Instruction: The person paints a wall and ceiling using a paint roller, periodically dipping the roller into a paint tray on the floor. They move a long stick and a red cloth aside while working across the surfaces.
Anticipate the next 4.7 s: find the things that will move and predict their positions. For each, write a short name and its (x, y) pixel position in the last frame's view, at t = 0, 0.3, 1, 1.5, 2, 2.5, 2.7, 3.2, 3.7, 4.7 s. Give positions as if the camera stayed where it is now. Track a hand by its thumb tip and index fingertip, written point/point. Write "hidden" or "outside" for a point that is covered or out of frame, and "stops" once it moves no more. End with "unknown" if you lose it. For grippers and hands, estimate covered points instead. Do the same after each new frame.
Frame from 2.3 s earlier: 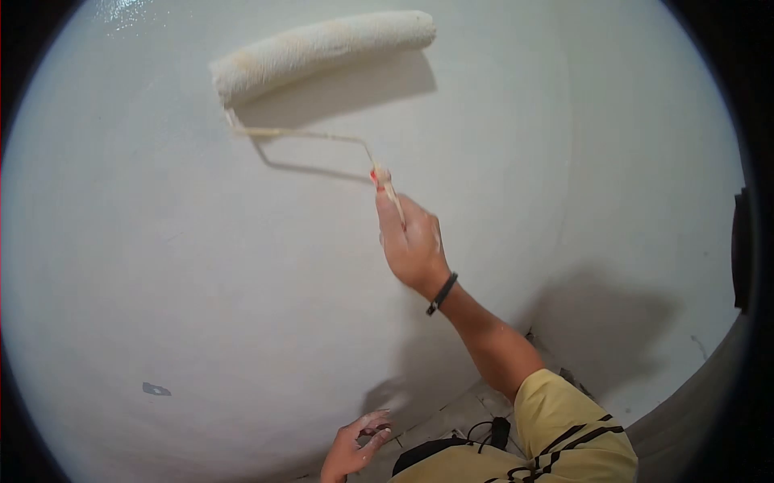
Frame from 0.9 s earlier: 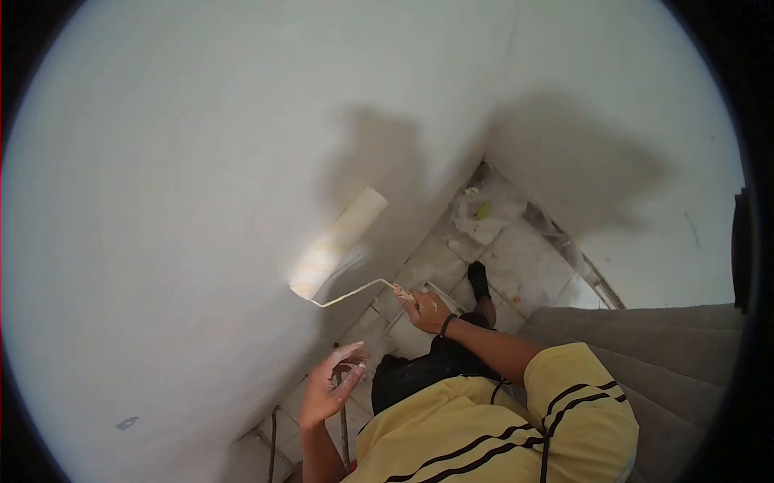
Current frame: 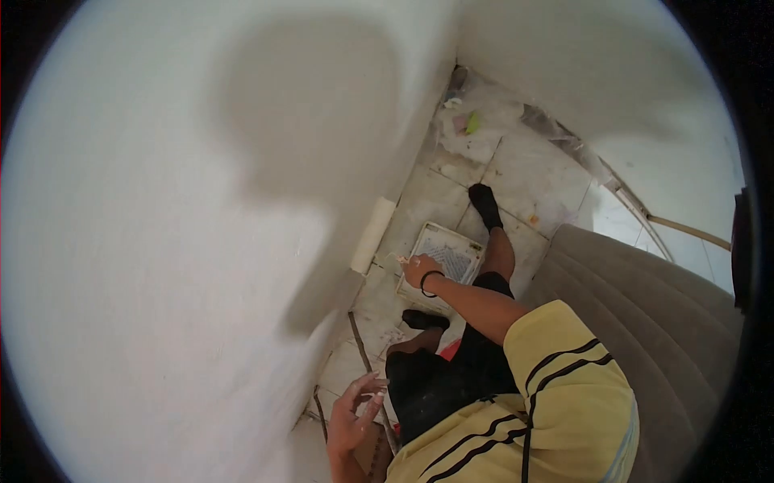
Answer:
paint roller with red handle: (373, 235) (384, 226) (379, 210) (379, 215) (391, 213) (457, 130) (520, 13) hidden hidden hidden
left hand: (380, 396)/(375, 375) (379, 379)/(375, 363) (392, 376)/(387, 355) (403, 374)/(396, 354) (401, 375)/(392, 361) (389, 398)/(380, 370) (382, 409)/(373, 382) (408, 417)/(391, 391) (469, 356)/(448, 341) unknown
right hand: (407, 266)/(415, 270) (402, 249)/(409, 251) (416, 244)/(424, 248) (411, 254)/(415, 259) (403, 234)/(405, 234) (484, 203)/(495, 209) (538, 169)/(542, 187) unknown

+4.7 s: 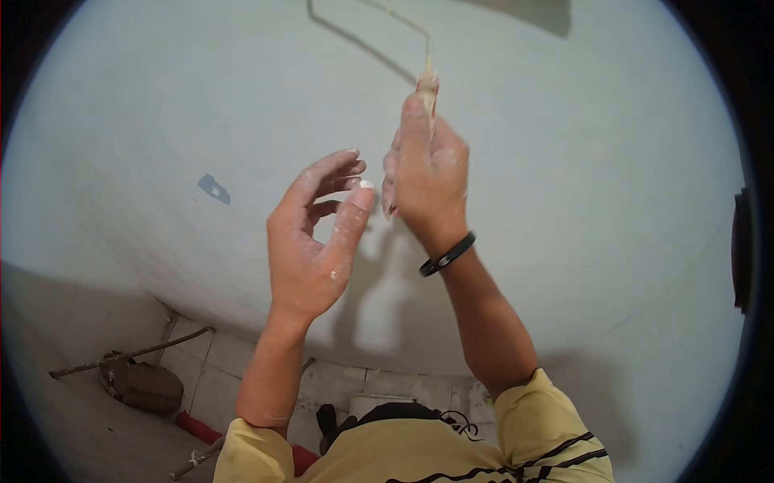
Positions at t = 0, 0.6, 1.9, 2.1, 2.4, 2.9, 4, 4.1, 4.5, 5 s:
paint roller with red handle: (423, 42) (417, 207) (418, 268) (408, 292) (391, 316) (375, 343) (463, 169) (459, 177) (430, 288) (414, 324)
left hand: (363, 192)/(351, 162) (390, 324)/(386, 309) (388, 384)/(380, 367) (386, 387)/(383, 383) (385, 384)/(390, 398) (381, 363)/(384, 375) (443, 336)/(452, 334) (435, 331)/(446, 335) (419, 380)/(424, 387) (412, 385)/(414, 401)
right hand: (409, 108)/(396, 137) (382, 309)/(384, 302) (387, 358)/(378, 371) (382, 379)/(371, 389) (381, 391)/(368, 406) (374, 372)/(372, 379) (426, 349)/(430, 330) (420, 345)/(421, 332) (411, 392)/(408, 383) (407, 394)/(398, 403)

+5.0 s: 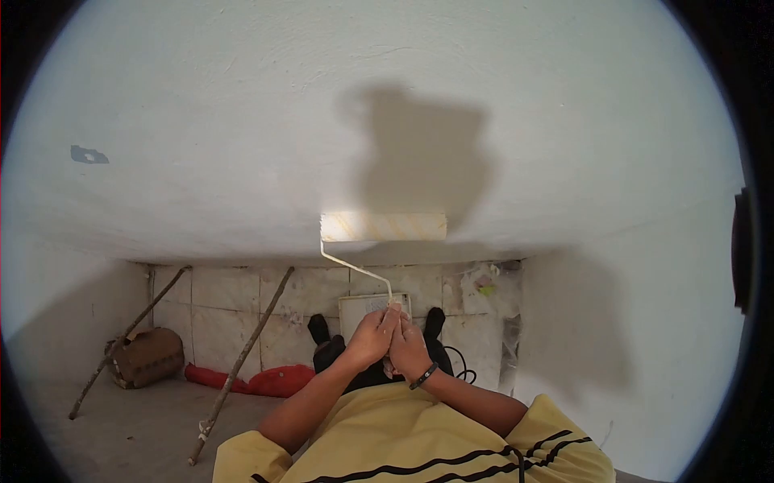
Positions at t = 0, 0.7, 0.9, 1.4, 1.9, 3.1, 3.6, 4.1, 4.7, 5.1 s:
paint roller with red handle: (383, 227) (352, 251) (349, 257) (356, 269) (357, 274) (309, 274) (333, 283) (364, 326) (387, 323) (365, 324)
left hand: (395, 306)/(402, 321) (371, 275)/(386, 290) (373, 275)/(383, 283) (374, 274)/(373, 282) (355, 308)/(351, 311) (326, 343)/(326, 345) (328, 353)/(322, 352) (336, 351)/(326, 349) (345, 350)/(334, 348) (346, 350)/(336, 348)
right hand: (392, 316)/(384, 326) (374, 277)/(372, 292) (372, 273)/(373, 286) (385, 269)/(387, 275) (372, 281)/(377, 284) (327, 270)/(330, 275) (349, 287)/(353, 286) (394, 333)/(403, 329) (411, 332)/(416, 327) (396, 332)/(402, 327)

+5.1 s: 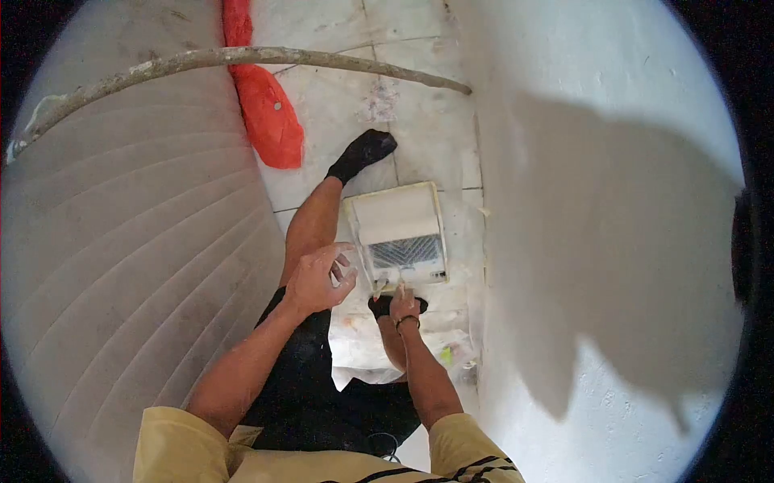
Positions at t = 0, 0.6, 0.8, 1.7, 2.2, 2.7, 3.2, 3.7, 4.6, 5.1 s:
paint roller with red handle: (399, 229) (407, 265) (402, 249) (400, 238) (405, 259) (389, 215) (404, 251) (438, 237) (533, 195) (680, 361)
left hand: (353, 274)/(351, 246) (348, 268)/(345, 241) (347, 268)/(344, 242) (346, 267)/(343, 242) (348, 266)/(345, 242) (350, 268)/(348, 243) (348, 269)/(345, 243) (349, 266)/(347, 240) (425, 321)/(427, 284) unknown
right hand: (395, 287)/(403, 289) (398, 314)/(404, 315) (399, 300)/(403, 303) (393, 295)/(401, 290) (393, 308)/(400, 309) (385, 277)/(392, 280) (392, 300)/(397, 301) (428, 291)/(418, 311) (529, 256)/(523, 283) outside

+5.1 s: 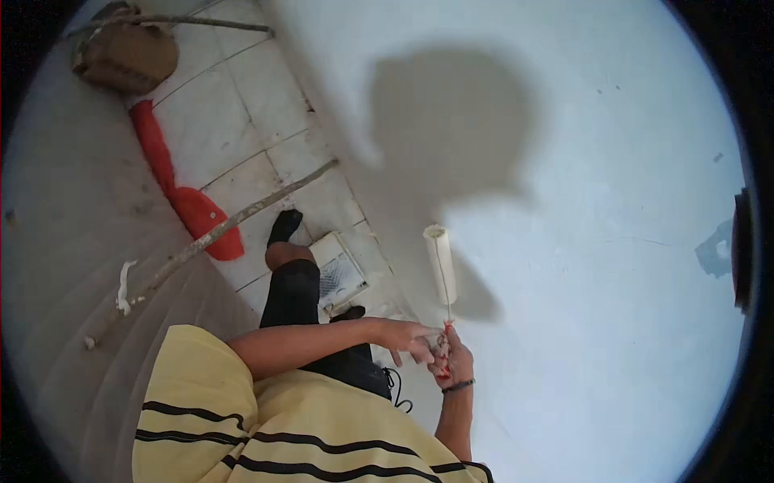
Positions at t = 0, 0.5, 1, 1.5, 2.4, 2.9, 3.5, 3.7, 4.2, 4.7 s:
paint roller with red handle: (440, 264) (527, 313) (585, 366) (597, 419) (487, 322) (425, 281) (375, 239) (360, 229) (352, 247) (367, 269)
left hand: (431, 358)/(440, 330) (431, 434)/(472, 400) (423, 430)/(478, 408) (404, 384)/(456, 371) (372, 320)/(392, 307) (356, 300)/(366, 291) (334, 287)/(334, 276) (323, 288)/(318, 277) (321, 295)/(317, 287) (322, 290)/(320, 287)
right hand: (453, 326)/(443, 338) (493, 402)/(473, 412) (493, 420)/(478, 416) (511, 407)/(503, 395) (418, 344)/(417, 343) (390, 316)/(379, 321) (373, 256)/(372, 265) (364, 243)/(365, 251) (361, 263)/(362, 270) (398, 325)/(406, 323)

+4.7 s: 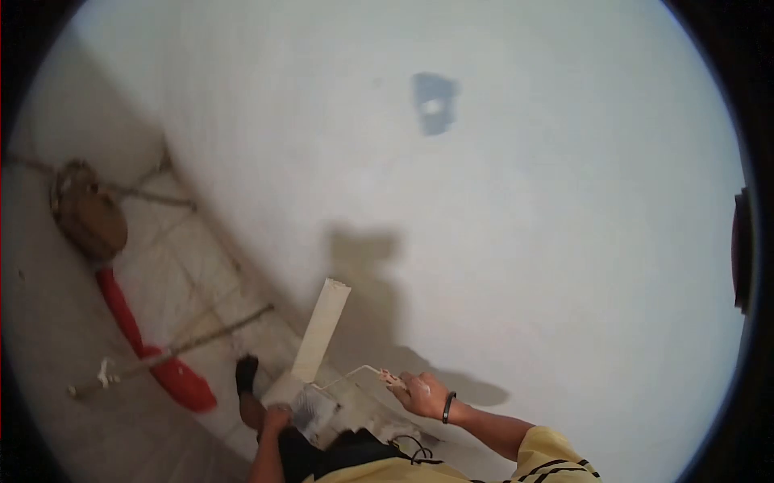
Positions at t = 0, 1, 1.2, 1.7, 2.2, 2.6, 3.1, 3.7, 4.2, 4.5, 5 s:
paint roller with red handle: (322, 330) (662, 96) (647, 105) (489, 183) (410, 258) (379, 290) (350, 314) (308, 335) (294, 341) (291, 342) (310, 338)
left hand: (290, 412)/(287, 411) (490, 316)/(454, 220) (483, 308)/(451, 215) (373, 336)/(352, 286) (329, 377)/(311, 343) (314, 394)/(296, 366) (312, 397)/(289, 373) (275, 416)/(264, 409) (279, 409)/(267, 402) (277, 407)/(264, 399) (281, 417)/(272, 411)
right hand: (390, 390)/(401, 386) (503, 186)/(474, 217) (490, 189)/(463, 224) (370, 265)/(359, 290) (318, 326)/(314, 344) (300, 353)/(298, 368) (295, 364)/(293, 379) (291, 355)/(297, 362) (291, 353)/(300, 357) (290, 349)/(297, 354) (305, 356)/(314, 364)

